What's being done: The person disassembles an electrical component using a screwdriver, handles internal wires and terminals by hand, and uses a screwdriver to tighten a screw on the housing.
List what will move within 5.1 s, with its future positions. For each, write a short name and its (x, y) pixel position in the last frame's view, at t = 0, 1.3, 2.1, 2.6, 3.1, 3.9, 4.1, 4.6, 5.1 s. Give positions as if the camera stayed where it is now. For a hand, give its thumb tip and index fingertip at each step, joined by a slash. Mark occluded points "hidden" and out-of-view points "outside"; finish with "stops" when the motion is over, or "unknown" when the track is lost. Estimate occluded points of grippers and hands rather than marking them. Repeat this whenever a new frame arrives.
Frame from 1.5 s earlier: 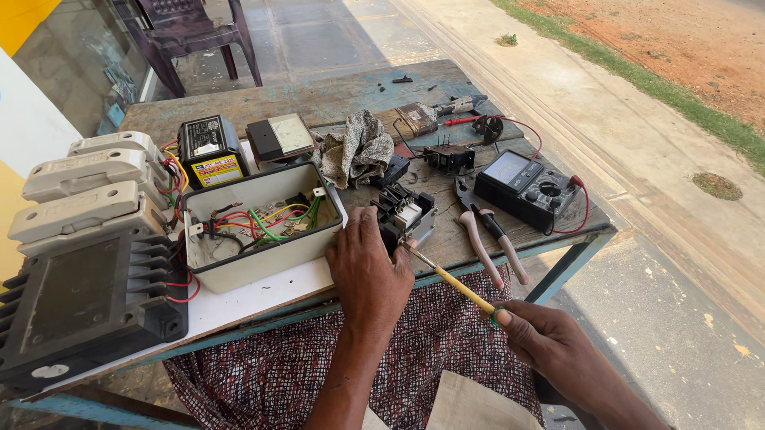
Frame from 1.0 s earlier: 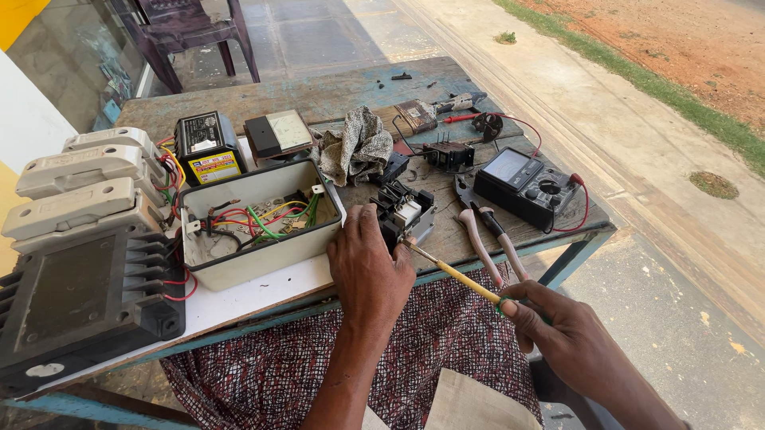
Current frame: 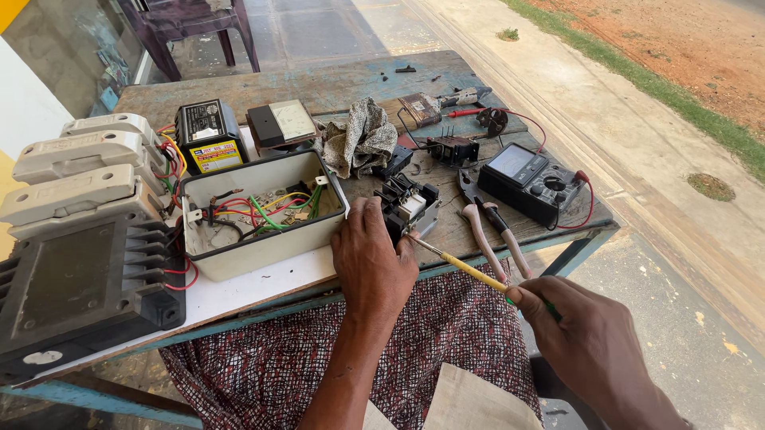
screwdriver with green handle and yellow shaft: (490, 282) (481, 278) (482, 293) (482, 294) (481, 296) (481, 291) (474, 295) (482, 292) (475, 297)
right hand: (519, 307)/(526, 300) (505, 285)/(510, 298) (500, 306)/(504, 300) (504, 312)/(508, 301) (493, 336)/(510, 311) (484, 311)/(509, 299) (498, 318)/(500, 319) (486, 314)/(507, 299) (494, 315)/(495, 316)

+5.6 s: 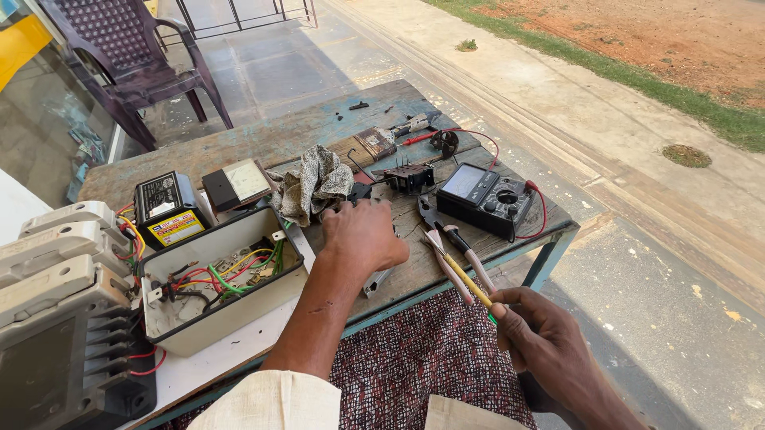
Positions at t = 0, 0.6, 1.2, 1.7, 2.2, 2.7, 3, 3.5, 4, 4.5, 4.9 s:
black contactor with metal base: (369, 248) (380, 226) (376, 236) (379, 238) (382, 238) (379, 236) stops
left hand: (389, 248)/(376, 221) (397, 232)/(368, 187) (408, 255)/(370, 209) (408, 249)/(382, 217) (410, 248)/(384, 216) (406, 247)/(390, 221) stops
right hand: (494, 303)/(489, 305) (488, 295)/(478, 300) (483, 327)/(486, 306) (488, 328)/(487, 297) (498, 327)/(492, 300) (490, 322)/(512, 303) (482, 328)/(508, 294) (487, 325)/(498, 298) (484, 326)/(496, 298) (501, 321)/(511, 295) (488, 321)/(512, 300)

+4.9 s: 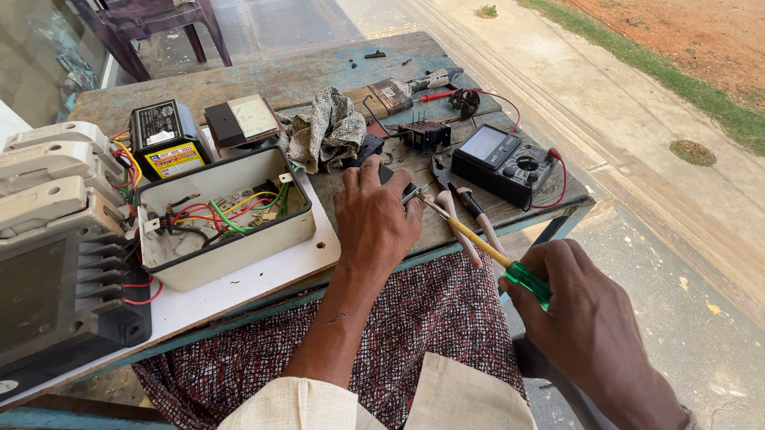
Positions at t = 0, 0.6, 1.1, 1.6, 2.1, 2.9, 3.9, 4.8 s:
screwdriver with green handle and yellow shaft: (491, 252) (490, 253) (492, 251) (495, 247) (489, 253) (486, 252) (477, 273) (471, 278)
left hand: (421, 205)/(407, 179) (422, 204)/(409, 177) (422, 205)/(409, 178) (421, 204)/(409, 179) (422, 203)/(410, 176) (420, 204)/(407, 177) (415, 226)/(391, 176) (408, 218)/(390, 180)
right hand: (503, 286)/(529, 269) (521, 278)/(522, 274) (502, 280)/(524, 266) (511, 277)/(528, 271) (519, 281)/(519, 289) (508, 277)/(509, 266) (485, 304)/(487, 274) (484, 306)/(481, 284)

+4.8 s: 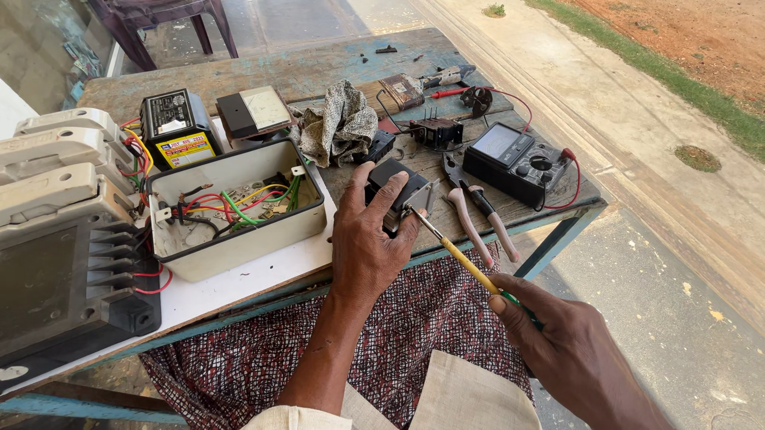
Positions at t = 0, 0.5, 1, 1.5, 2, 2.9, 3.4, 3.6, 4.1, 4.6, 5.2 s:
screwdriver with green handle and yellow shaft: (479, 276) (485, 273) (482, 265) (481, 271) (486, 266) (485, 269) (479, 273) (487, 258) (480, 269) (479, 269) (487, 263)
right hand: (493, 304)/(489, 282) (492, 304)/(520, 287) (512, 296)/(511, 299) (511, 309)/(512, 301) (495, 291)/(518, 276) (512, 295)/(511, 306) (495, 320)/(506, 306) (500, 291)/(519, 275) (507, 304)/(509, 302) (492, 317)/(509, 287) (504, 296)/(522, 287)

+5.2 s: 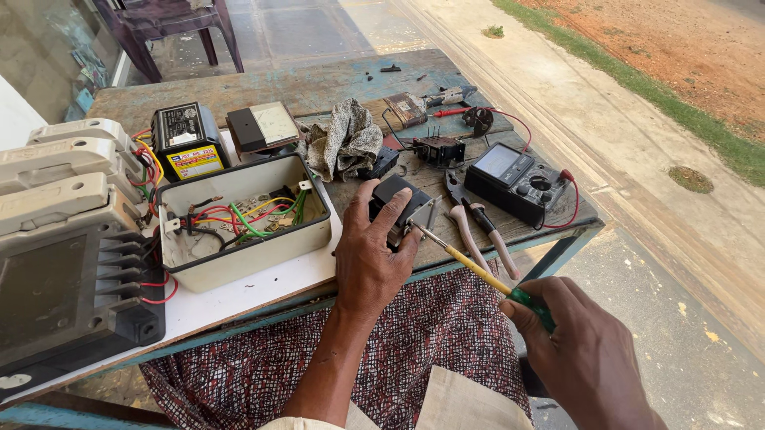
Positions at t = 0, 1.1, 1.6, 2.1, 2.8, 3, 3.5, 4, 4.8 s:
screwdriver with green handle and yellow shaft: (490, 279) (484, 284) (481, 290) (480, 292) (476, 287) (474, 287) (486, 291) (481, 301) (479, 302)
left hand: (421, 233)/(406, 193) (420, 234)/(406, 194) (419, 237)/(405, 194) (416, 236)/(406, 195) (414, 235)/(404, 196) (415, 234)/(405, 195) (413, 241)/(382, 179) stops
right hand: (506, 313)/(524, 305) (495, 316)/(513, 297) (497, 312)/(503, 306) (510, 294)/(490, 322) (484, 310)/(481, 281) (480, 310)/(483, 288) (500, 311)/(501, 302) (486, 321)/(490, 308) (484, 325)/(487, 310)

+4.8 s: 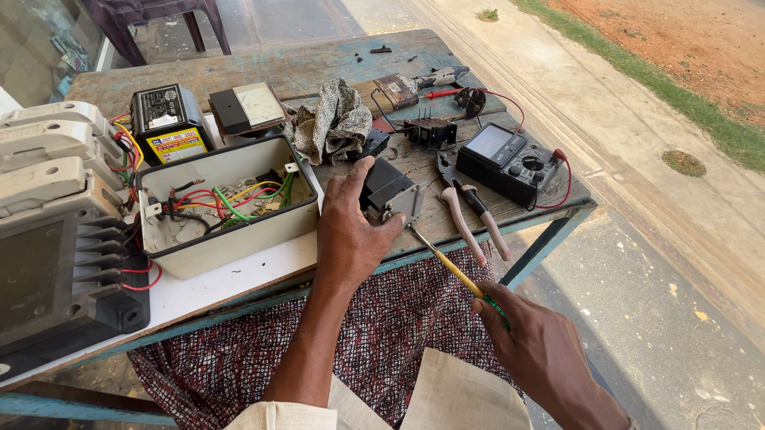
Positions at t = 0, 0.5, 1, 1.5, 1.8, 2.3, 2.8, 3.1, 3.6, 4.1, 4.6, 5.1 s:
right hand: (475, 308)/(478, 292) (474, 307)/(476, 291) (472, 309)/(476, 290) (474, 309)/(478, 289) (475, 310)/(479, 290) (480, 312)/(483, 286) (467, 312)/(491, 300) (487, 294)/(493, 323) (482, 300)/(491, 305) (482, 300)/(496, 315) (484, 290)/(478, 317) (476, 307)/(492, 301)

